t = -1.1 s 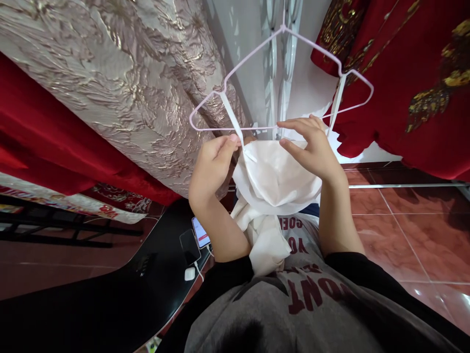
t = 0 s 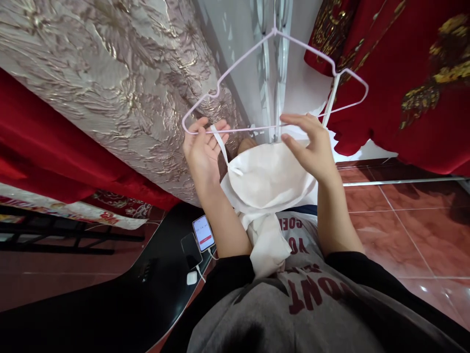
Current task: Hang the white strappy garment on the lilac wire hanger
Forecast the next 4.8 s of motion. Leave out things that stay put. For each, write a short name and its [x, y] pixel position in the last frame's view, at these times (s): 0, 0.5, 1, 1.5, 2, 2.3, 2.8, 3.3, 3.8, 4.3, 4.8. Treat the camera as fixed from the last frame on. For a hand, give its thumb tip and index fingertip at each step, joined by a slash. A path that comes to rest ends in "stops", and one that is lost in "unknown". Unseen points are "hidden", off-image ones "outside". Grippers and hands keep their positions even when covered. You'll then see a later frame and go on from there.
left hand: [200, 120]/[208, 123] [191, 117]/[203, 120] [190, 119]/[198, 120] [192, 120]/[202, 121] [190, 132]/[163, 121] [191, 139]/[143, 113] [207, 92]/[210, 89] [184, 122]/[205, 129] [182, 119]/[203, 132] [197, 118]/[214, 130] [163, 113]/[205, 123]
right hand: [285, 134]/[280, 117] [326, 96]/[325, 100] [380, 58]/[373, 66] [310, 122]/[298, 116] [308, 126]/[299, 137] [308, 128]/[300, 139] [304, 130]/[297, 139] [319, 112]/[325, 114] [338, 78]/[345, 74] [279, 135]/[274, 133] [289, 128]/[284, 133]

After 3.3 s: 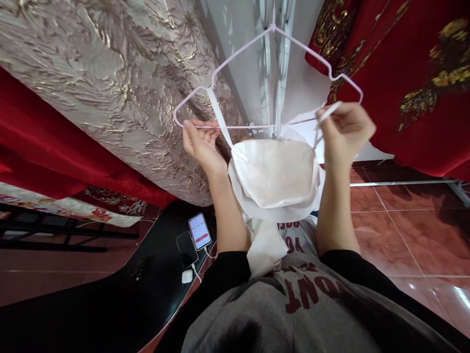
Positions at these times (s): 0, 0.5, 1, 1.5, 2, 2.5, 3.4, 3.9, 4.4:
lilac wire hanger: [272, 84] [273, 85] [274, 85] [278, 87] [275, 84] [272, 84] [273, 84] [273, 84] [283, 87]
left hand: [181, 117]/[202, 126] [179, 114]/[200, 128] [194, 113]/[211, 127] [158, 107]/[203, 119] [185, 121]/[183, 112] [196, 121]/[206, 123] [199, 121]/[206, 124] [199, 120]/[208, 123] [181, 136]/[179, 123]
right hand: [318, 112]/[324, 114] [338, 78]/[345, 74] [278, 134]/[273, 131] [288, 127]/[283, 131] [294, 126]/[290, 120] [312, 116]/[316, 108] [311, 100]/[313, 64] [342, 105]/[346, 98] [289, 127]/[290, 101]

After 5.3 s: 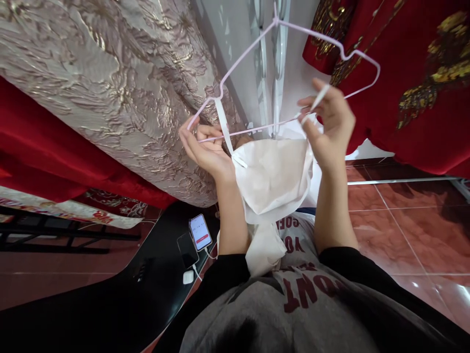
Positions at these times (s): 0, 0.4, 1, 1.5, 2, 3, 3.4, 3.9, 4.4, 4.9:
lilac wire hanger: [280, 82] [273, 85] [277, 82] [274, 84] [276, 85] [269, 82] [271, 82] [272, 85] stops
white strappy garment: [270, 188] [278, 182] [274, 187] [269, 188] [267, 185] [271, 183] [275, 188] [266, 188] [269, 185] [270, 188]
left hand: [182, 126]/[195, 122] [164, 122]/[180, 108] [176, 120]/[189, 116] [222, 124]/[218, 111] [187, 92]/[195, 84] [197, 113]/[216, 129] [204, 114]/[219, 129] [183, 130]/[160, 110] [170, 118]/[131, 107] [202, 85]/[201, 73]
right hand: [302, 117]/[315, 85] [357, 87]/[361, 79] [313, 107]/[306, 93] [281, 133]/[275, 132] [291, 134]/[279, 132] [358, 60]/[375, 23] [405, 91]/[388, 98] [290, 123]/[287, 119] [291, 123]/[289, 119] [286, 127]/[287, 128]

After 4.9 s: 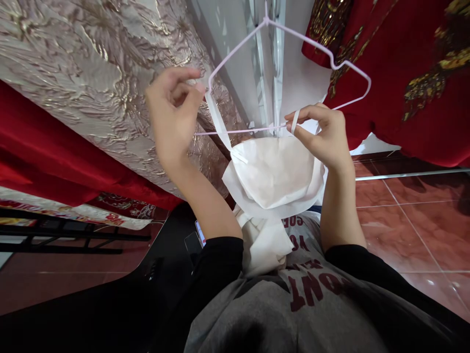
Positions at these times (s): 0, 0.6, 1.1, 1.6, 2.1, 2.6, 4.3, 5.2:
left hand: [201, 87]/[199, 76] [178, 115]/[197, 125] [184, 117]/[198, 125] [189, 116]/[205, 127] [220, 125]/[230, 134] [166, 121]/[165, 104] [202, 124]/[212, 131] [191, 127]/[180, 117]
right hand: [286, 125]/[288, 126] [366, 88]/[363, 88] [326, 79]/[335, 73] [272, 139]/[269, 129] [274, 135]/[271, 129] [280, 133]/[277, 129] unknown

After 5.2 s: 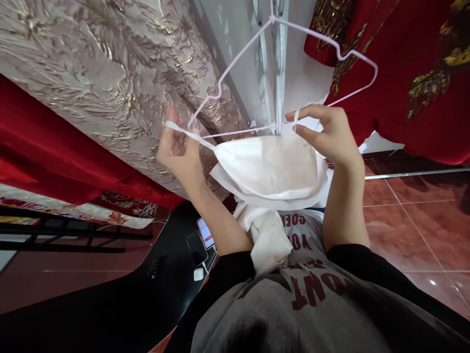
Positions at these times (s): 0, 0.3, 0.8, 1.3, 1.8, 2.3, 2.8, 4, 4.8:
white strappy garment: [269, 183] [274, 185] [274, 187] [282, 179] [276, 187] [276, 186] [276, 182] [274, 185] [277, 177]
left hand: [193, 126]/[183, 116] [209, 102]/[216, 103] [202, 114]/[211, 123] [194, 110]/[208, 125] [201, 109]/[212, 127] [210, 130]/[232, 139] [147, 108]/[165, 96] [185, 109]/[208, 131] [190, 111]/[208, 132]
right hand: [294, 127]/[286, 122] [291, 126]/[293, 126] [294, 119]/[290, 114] [353, 77]/[353, 70] [317, 84]/[313, 78] [278, 127]/[273, 127] [280, 129]/[275, 127] [325, 105]/[330, 92] [373, 68]/[403, 6]

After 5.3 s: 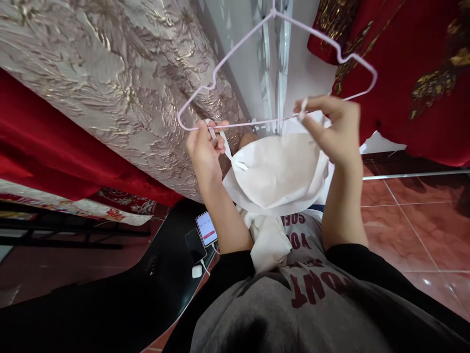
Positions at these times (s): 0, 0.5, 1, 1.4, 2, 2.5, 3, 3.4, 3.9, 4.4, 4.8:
white strappy garment: [275, 185] [273, 182] [278, 184] [278, 185] [283, 181] [282, 180] [281, 183] [276, 184] stops
left hand: [200, 109]/[214, 129] [187, 118]/[184, 111] [200, 83]/[213, 99] [184, 110]/[211, 123] [185, 115]/[205, 127] [188, 117]/[205, 128] [193, 107]/[214, 129] [217, 113]/[224, 125] [175, 106]/[195, 95] [194, 118]/[205, 126] [186, 117]/[204, 125]
right hand: [301, 112]/[301, 109] [299, 120]/[296, 121] [305, 116]/[301, 126] [303, 126]/[301, 128] [361, 92]/[366, 80] [360, 80]/[345, 90] [361, 81]/[352, 84] [275, 131]/[269, 123] [279, 131]/[271, 125] [303, 111]/[302, 93] [320, 101]/[319, 93]

